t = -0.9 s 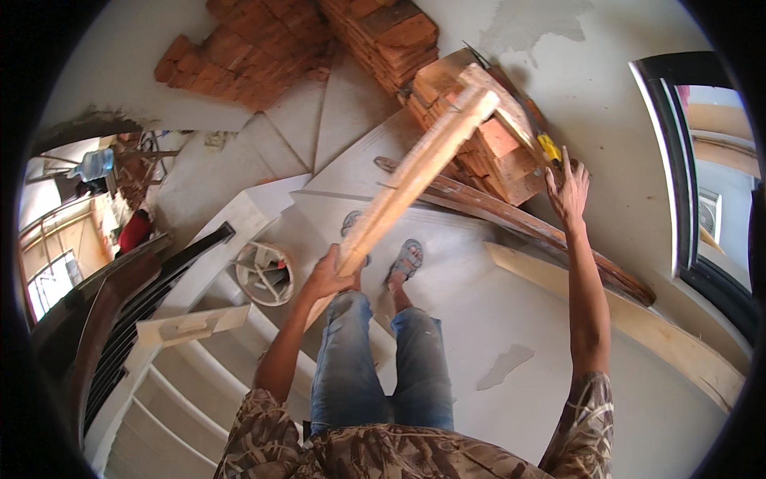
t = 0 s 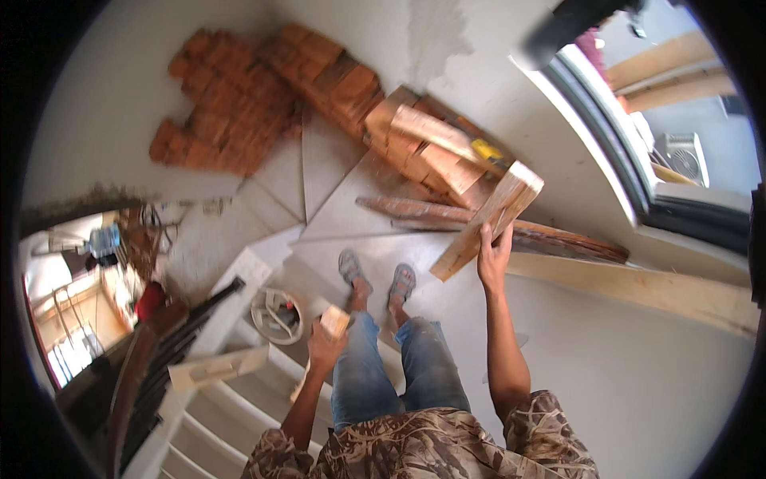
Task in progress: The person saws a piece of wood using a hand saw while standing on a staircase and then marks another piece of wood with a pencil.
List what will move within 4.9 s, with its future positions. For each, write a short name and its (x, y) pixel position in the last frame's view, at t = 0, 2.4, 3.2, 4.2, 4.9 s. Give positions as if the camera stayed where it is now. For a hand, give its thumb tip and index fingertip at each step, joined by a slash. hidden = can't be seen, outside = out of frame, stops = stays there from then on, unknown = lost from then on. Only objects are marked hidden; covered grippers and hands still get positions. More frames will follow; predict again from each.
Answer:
long wooden batten: (327, 339) hidden (632, 107) stops
short wooden plank with nails: (488, 219) (519, 222) (450, 148) (387, 232) (390, 178)
right hand: (485, 225)/(499, 209) (527, 232)/(534, 224) (481, 146)/(487, 131) (626, 146)/(635, 143) (623, 153)/(623, 156)

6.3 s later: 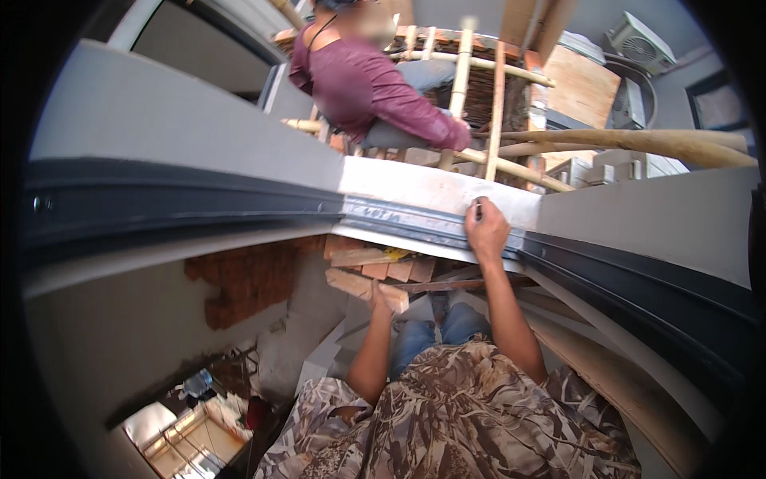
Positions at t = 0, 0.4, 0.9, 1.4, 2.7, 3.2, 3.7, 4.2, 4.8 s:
short wooden plank with nails: (366, 289) (370, 265) (367, 252) (364, 248) (385, 226) stops
pale wooden batten: hidden hidden hidden hidden (426, 292) (440, 285) (421, 299) (407, 336) (400, 360)
left hand: (374, 276)/(380, 289) (384, 258)/(374, 276) (380, 241)/(370, 254) (384, 237)/(382, 242) (435, 407)/(417, 398) (409, 400)/(390, 389) (416, 403)/(399, 393) (413, 381)/(406, 378) (392, 356)/(395, 356)
right hand: (474, 206)/(478, 206) (478, 203)/(483, 202) (472, 204)/(477, 205) (474, 208)/(480, 208) (463, 299)/(463, 287) (475, 264)/(473, 253) (468, 280)/(466, 271) (460, 306)/(456, 301) (448, 313)/(439, 308)

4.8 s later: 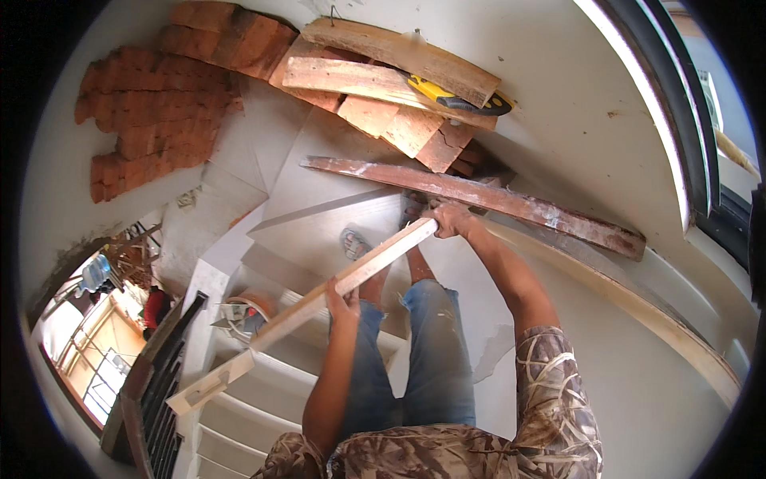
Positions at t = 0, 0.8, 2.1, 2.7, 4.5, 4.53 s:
pale wooden batten: (341, 284) (748, 246) hidden hidden hidden hidden
right hand: (436, 232)/(422, 219) (333, 343)/(390, 288) unknown

